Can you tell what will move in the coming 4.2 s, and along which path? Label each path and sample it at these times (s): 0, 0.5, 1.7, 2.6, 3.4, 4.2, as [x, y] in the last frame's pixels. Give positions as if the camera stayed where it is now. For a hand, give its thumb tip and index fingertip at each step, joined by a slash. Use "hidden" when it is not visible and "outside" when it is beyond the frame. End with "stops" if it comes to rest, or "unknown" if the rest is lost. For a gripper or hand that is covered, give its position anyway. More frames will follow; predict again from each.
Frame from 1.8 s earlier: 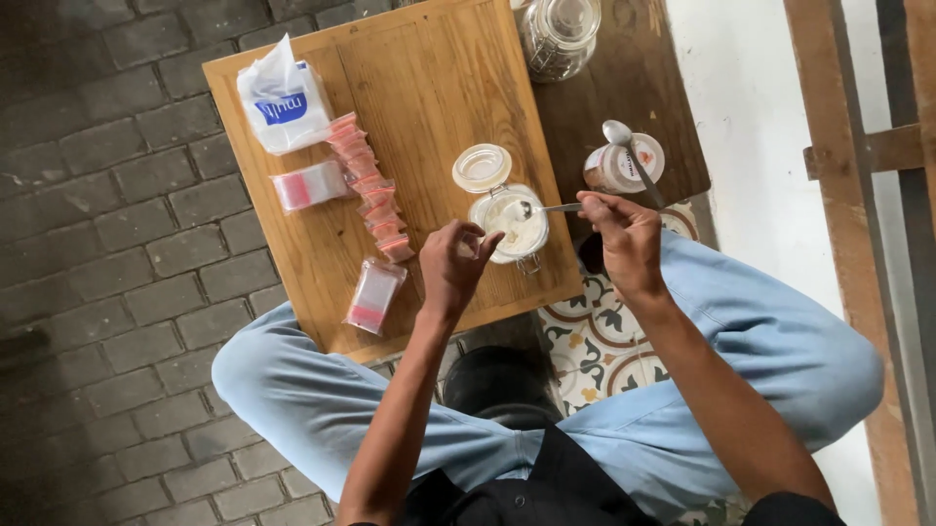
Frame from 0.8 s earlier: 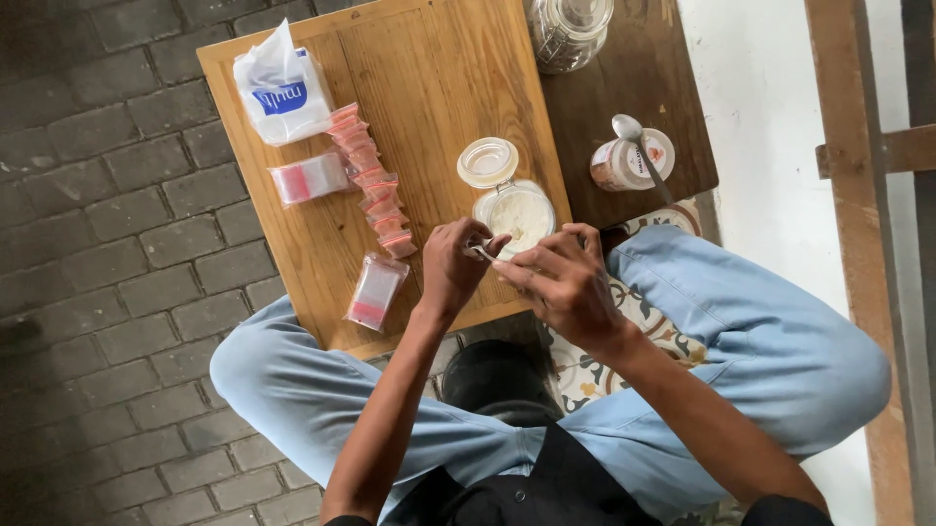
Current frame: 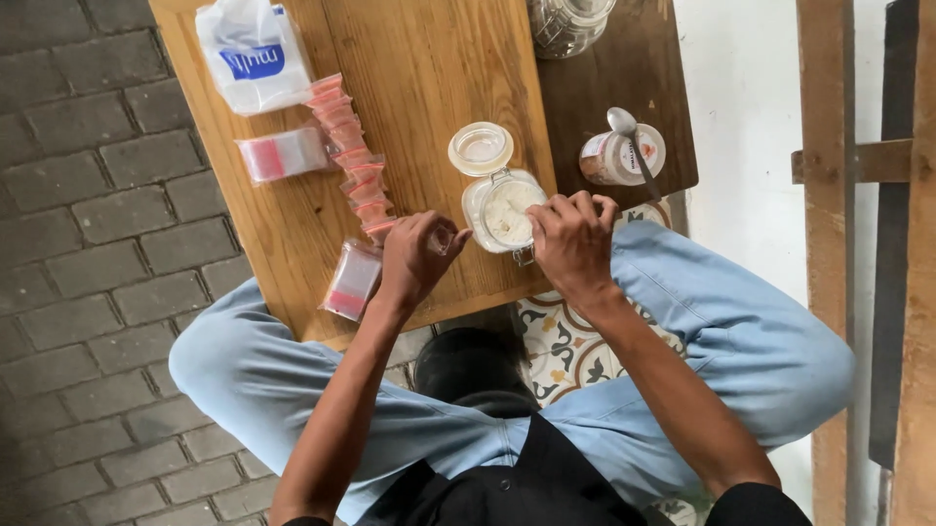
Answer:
small metal spoon: [524, 215] [515, 232] [510, 210] [506, 204] [500, 212] [511, 218]
right hand: [533, 217]/[529, 213] [518, 231]/[517, 227] [521, 212]/[516, 207] [511, 208]/[505, 202] [499, 215]/[496, 210] [514, 220]/[510, 216]

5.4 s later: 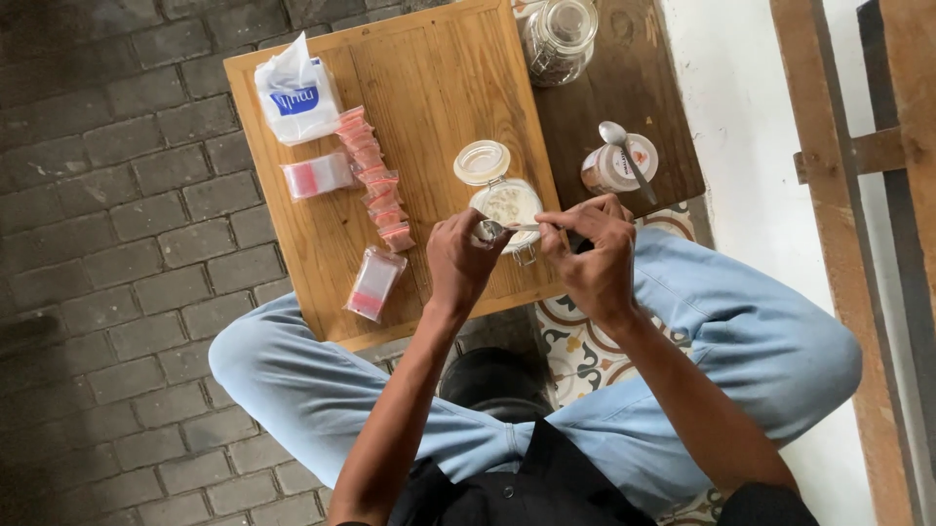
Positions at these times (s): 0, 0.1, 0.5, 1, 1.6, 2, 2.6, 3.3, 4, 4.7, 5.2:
small metal spoon: [518, 228] [512, 233] [496, 248] [519, 226] [510, 207] [506, 210] [526, 204] [526, 213] [478, 254] [520, 228] [529, 212]
small clear plastic bag: [487, 232] [484, 236] [480, 242] [449, 252] [447, 250] [455, 250] [455, 247] [483, 230] [478, 242] [470, 250] [464, 248]
left hand: [509, 237]/[484, 231] [512, 233]/[486, 232] [515, 234]/[490, 235] [479, 249]/[458, 250] [474, 245]/[451, 247] [478, 246]/[457, 245] [475, 246]/[456, 243] [500, 223]/[485, 223] [496, 236]/[488, 234] [498, 239]/[478, 240] [496, 237]/[476, 244]
right hand: [543, 224]/[536, 217] [531, 236]/[525, 226] [512, 256]/[510, 257] [525, 218]/[525, 218] [518, 210]/[513, 207] [514, 210]/[511, 206] [549, 200]/[546, 194] [558, 206]/[556, 198] [490, 256]/[484, 261] [555, 222]/[549, 216] [542, 205]/[542, 201]

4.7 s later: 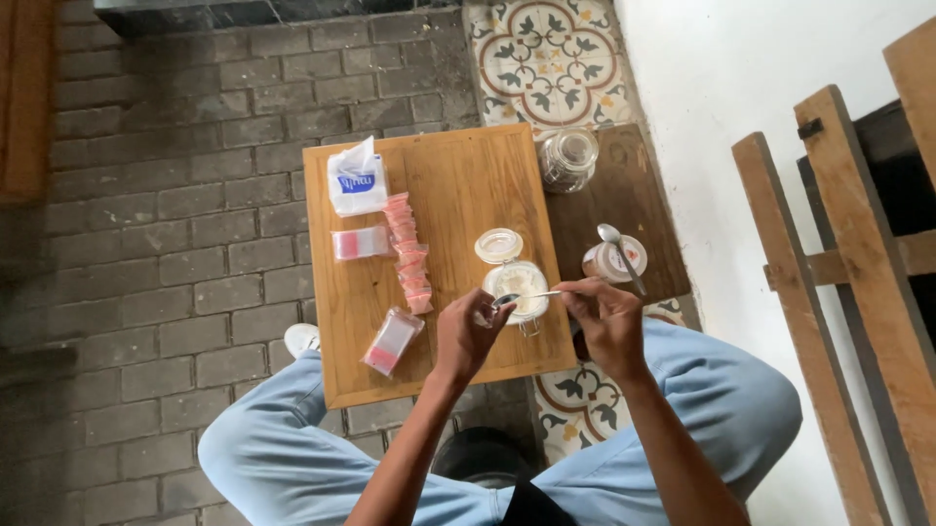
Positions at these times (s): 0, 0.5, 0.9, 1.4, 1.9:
small clear plastic bag: [487, 314] [481, 313] [478, 317] [461, 323] [459, 323]
left hand: [512, 307]/[495, 307] [509, 306]/[492, 310] [507, 308]/[488, 313] [492, 313]/[472, 320] [490, 314]/[472, 320]
right hand: [561, 293]/[557, 288] [549, 284]/[550, 281] [530, 280]/[532, 279] [525, 284]/[523, 283] [541, 281]/[538, 279]

